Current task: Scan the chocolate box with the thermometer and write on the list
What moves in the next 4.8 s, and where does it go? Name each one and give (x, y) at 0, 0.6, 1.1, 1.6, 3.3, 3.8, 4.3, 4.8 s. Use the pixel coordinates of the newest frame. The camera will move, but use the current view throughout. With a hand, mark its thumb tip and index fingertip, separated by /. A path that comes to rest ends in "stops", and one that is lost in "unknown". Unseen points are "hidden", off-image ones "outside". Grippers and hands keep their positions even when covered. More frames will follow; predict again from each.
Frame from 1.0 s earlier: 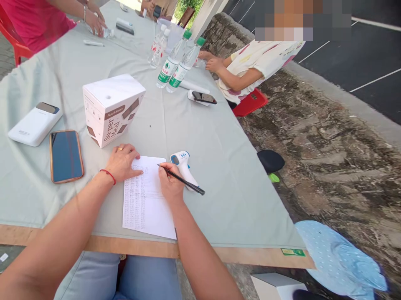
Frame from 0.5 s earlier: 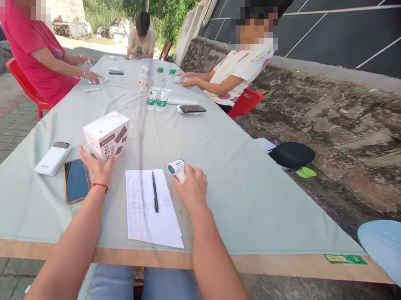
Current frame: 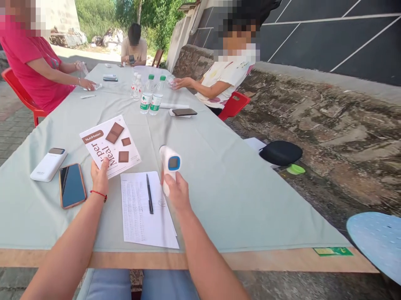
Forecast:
white and brown chocolate box: (114, 148) (128, 154) (130, 154) (129, 154) hidden (107, 142) stops
white and blue infrared thermometer: (170, 167) (143, 180) (143, 181) (143, 181) (163, 173) (174, 184) (177, 181) (182, 185)
right hand: (163, 174)/(160, 177) (141, 184)/(143, 192) (140, 185)/(140, 189) (140, 185)/(140, 191) (159, 180)/(162, 178) (167, 194)/(166, 195) (175, 190)/(179, 185) (154, 189)/(150, 182)

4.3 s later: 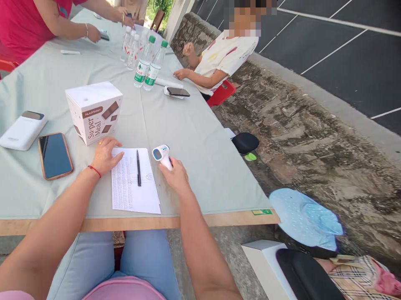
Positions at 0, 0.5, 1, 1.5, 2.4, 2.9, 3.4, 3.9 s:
black pen: (138, 167) (140, 169) (150, 163) (154, 162) (150, 161) stops
left hand: (121, 153)/(120, 147) (125, 165)/(123, 155) (126, 165)/(125, 157) stops
right hand: (161, 166)/(164, 161) (141, 165)/(138, 158) (149, 157)/(142, 156) (142, 162)/(143, 161) (138, 165)/(139, 167) stops

